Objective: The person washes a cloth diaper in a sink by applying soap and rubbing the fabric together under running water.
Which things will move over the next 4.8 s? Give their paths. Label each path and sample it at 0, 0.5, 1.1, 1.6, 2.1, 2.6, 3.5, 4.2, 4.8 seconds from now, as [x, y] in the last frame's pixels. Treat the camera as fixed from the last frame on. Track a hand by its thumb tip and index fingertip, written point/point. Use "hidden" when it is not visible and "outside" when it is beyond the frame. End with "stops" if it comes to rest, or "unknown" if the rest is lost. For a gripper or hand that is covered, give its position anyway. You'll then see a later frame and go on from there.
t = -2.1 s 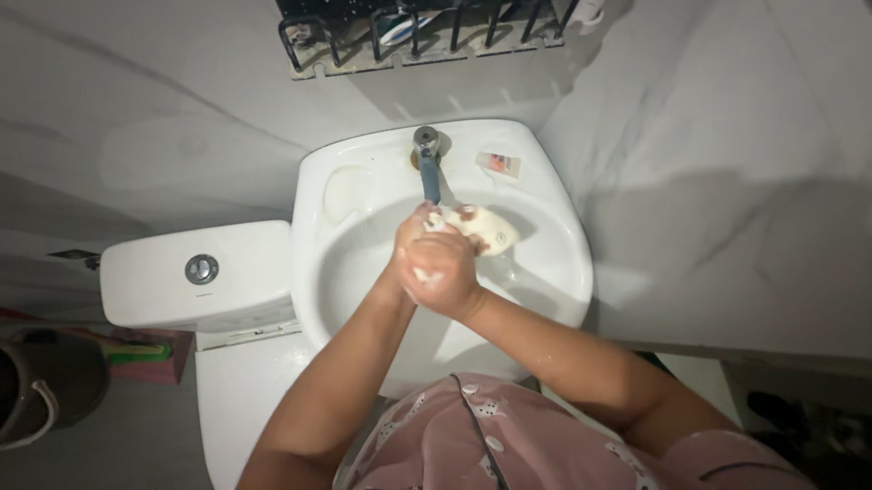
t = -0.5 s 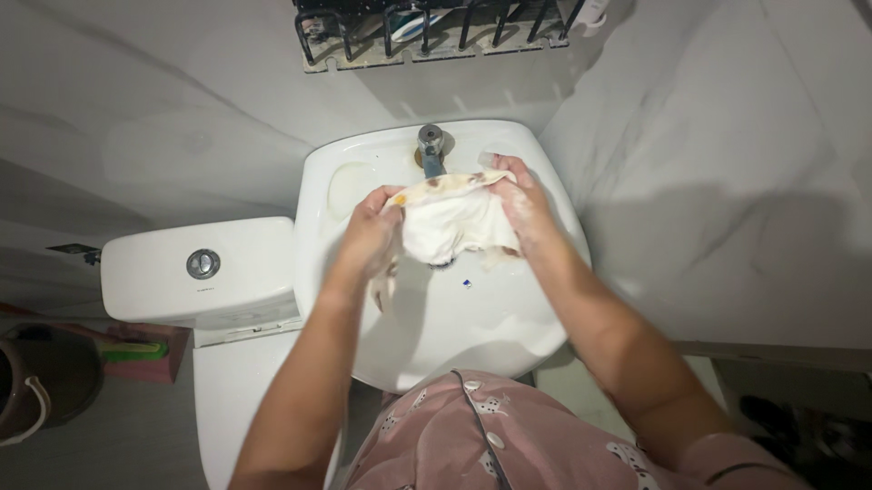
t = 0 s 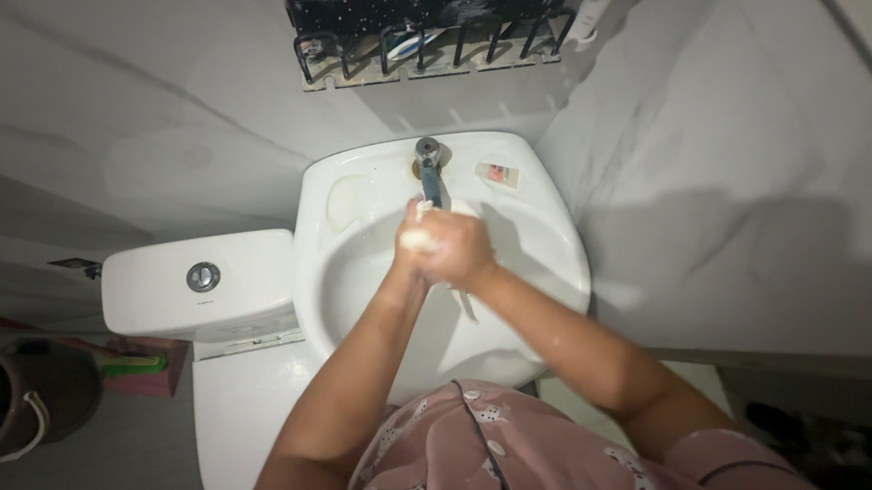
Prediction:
cream patterned cloth diaper: [431, 229] [439, 252] [441, 264] [445, 268] [426, 240] [452, 264] [439, 235] [462, 249] [410, 267]
left hand: [421, 199]/[444, 203] [420, 201]/[439, 208] [426, 212]/[445, 218] [427, 220]/[446, 224] [419, 201]/[440, 202] [433, 204]/[451, 213] [392, 183]/[416, 190] [438, 196]/[462, 203] [403, 240]/[414, 247]
right hand: [421, 232]/[421, 217] [419, 228]/[428, 215] [421, 238]/[427, 233] [428, 226]/[432, 229] [417, 248]/[430, 240] [434, 210]/[443, 221] [462, 235]/[448, 213] [432, 209]/[446, 213] [412, 155]/[432, 135]

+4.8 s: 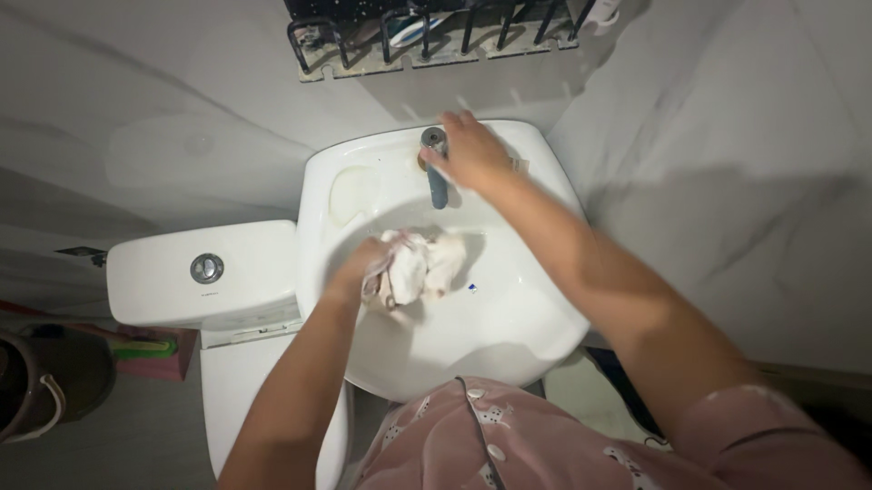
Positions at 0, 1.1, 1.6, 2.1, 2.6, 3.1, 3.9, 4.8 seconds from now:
cream patterned cloth diaper: [418, 265] [445, 250] [437, 245] [438, 245] [432, 239] [434, 236] [431, 234] [439, 240]
left hand: [412, 239]/[423, 244] [444, 209]/[455, 219] [415, 234]/[423, 234] [423, 216]/[420, 226] [414, 214]/[421, 218] [412, 214]/[432, 226] [415, 211]/[435, 206] [420, 236]/[408, 236]
right hand: [422, 152]/[444, 131] [452, 243]/[457, 211] [438, 224]/[442, 203] [439, 204]/[434, 207] [431, 209]/[433, 210] [439, 213]/[442, 204] [427, 203]/[424, 203] [451, 221]/[444, 217]

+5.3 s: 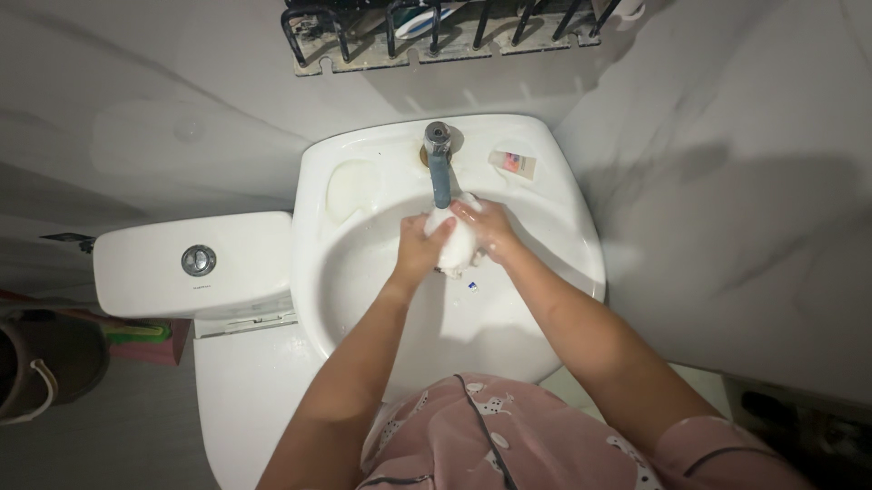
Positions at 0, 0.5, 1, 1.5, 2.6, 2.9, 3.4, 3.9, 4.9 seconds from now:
cream patterned cloth diaper: [454, 240] [456, 236] [429, 253] [449, 248] [414, 242] [417, 253] [426, 242] [430, 236] [464, 231]
left hand: [452, 223]/[448, 226] [423, 224]/[419, 228] [416, 236]/[418, 239] [428, 205]/[437, 210] [352, 229]/[374, 219] [386, 241]/[396, 227] [436, 281]/[398, 217] [447, 256]/[422, 230] [452, 222]/[451, 207]
right hand: [452, 208]/[451, 210] [467, 215]/[467, 205] [441, 214]/[448, 212] [447, 211]/[447, 210] [466, 227]/[460, 216] [448, 215]/[429, 214] [434, 218]/[426, 215] [431, 209]/[432, 201] [500, 201]/[494, 196]

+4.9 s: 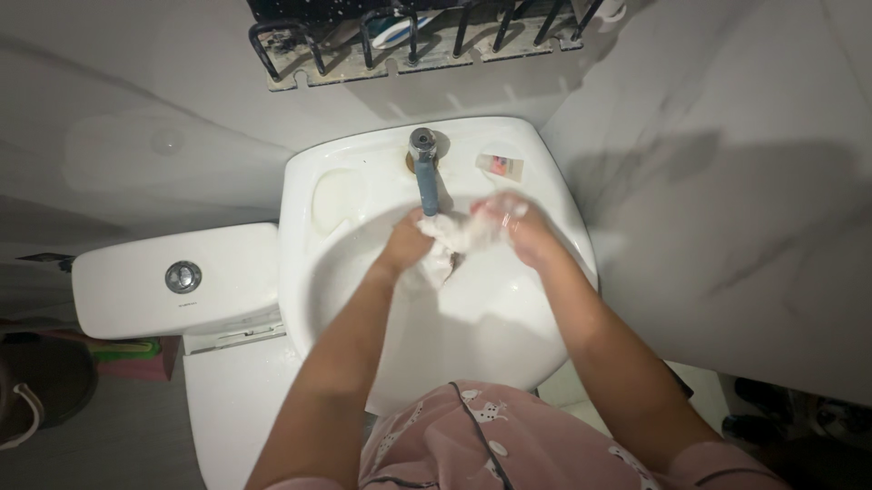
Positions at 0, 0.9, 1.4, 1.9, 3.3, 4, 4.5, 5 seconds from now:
cream patterned cloth diaper: [452, 238] [453, 243] [443, 258] [445, 273] [434, 251] [458, 240] [474, 257] [436, 264]
left hand: [440, 229]/[439, 213] [428, 209]/[443, 226] [426, 236]/[423, 226] [457, 269]/[459, 264] [448, 256]/[441, 246] [433, 213]/[444, 211] [458, 193]/[466, 209] [417, 228]/[415, 231]
right hand: [487, 207]/[482, 202] [457, 206]/[447, 205] [442, 213]/[431, 220] [412, 228]/[412, 212] [404, 210]/[411, 209] [474, 206]/[462, 200] [487, 215]/[471, 215] [433, 229]/[427, 222]

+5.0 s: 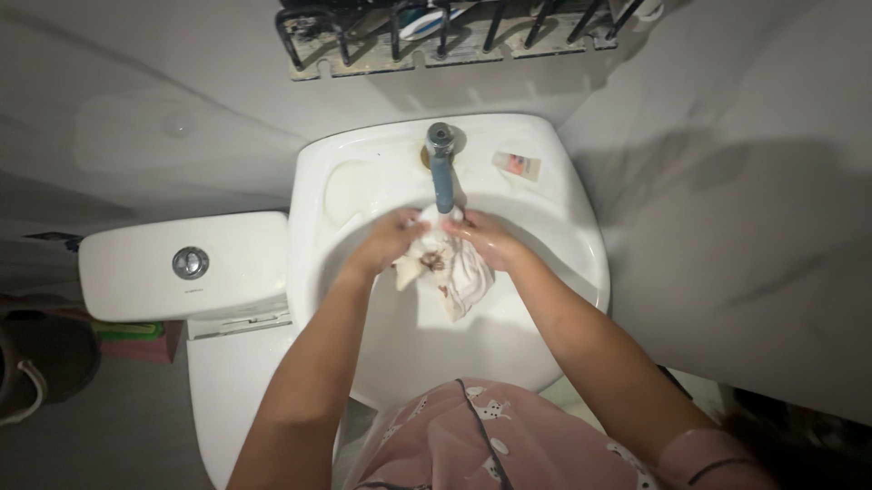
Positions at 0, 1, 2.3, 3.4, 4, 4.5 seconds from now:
cream patterned cloth diaper: [447, 261] [465, 248] [434, 260] [448, 237] [437, 249] [443, 240]
left hand: [430, 225]/[428, 227] [444, 227]/[449, 219] [432, 228]/[439, 229] [426, 223]/[431, 216] [448, 269]/[437, 248] [450, 244]/[438, 242]
right hand: [446, 226]/[440, 219] [464, 218]/[462, 203] [443, 254]/[436, 237] [444, 223]/[453, 203] [430, 209]/[428, 210] [437, 203]/[436, 204]

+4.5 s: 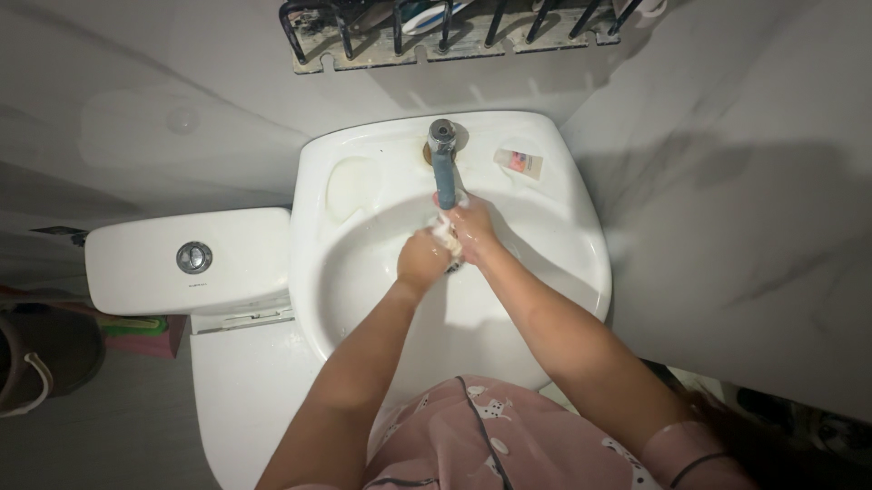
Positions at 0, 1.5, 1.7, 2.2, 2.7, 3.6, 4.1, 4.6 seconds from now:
cream patterned cloth diaper: [446, 237] [441, 244] [451, 238] [447, 238] [440, 270] [470, 262] [460, 252] [451, 244]
left hand: [453, 241]/[440, 239] [398, 226]/[404, 227] [414, 230]/[394, 225] [405, 211]/[423, 209] [418, 233]/[459, 253] [486, 311]/[498, 310] [485, 320]/[484, 319] [450, 249]/[434, 220]
right hand: [441, 200]/[439, 202] [465, 204]/[448, 208] [474, 196]/[450, 203] [474, 209]/[457, 220] [432, 244]/[435, 231] [441, 261]/[429, 259] [434, 299]/[434, 305] [458, 227]/[451, 216]

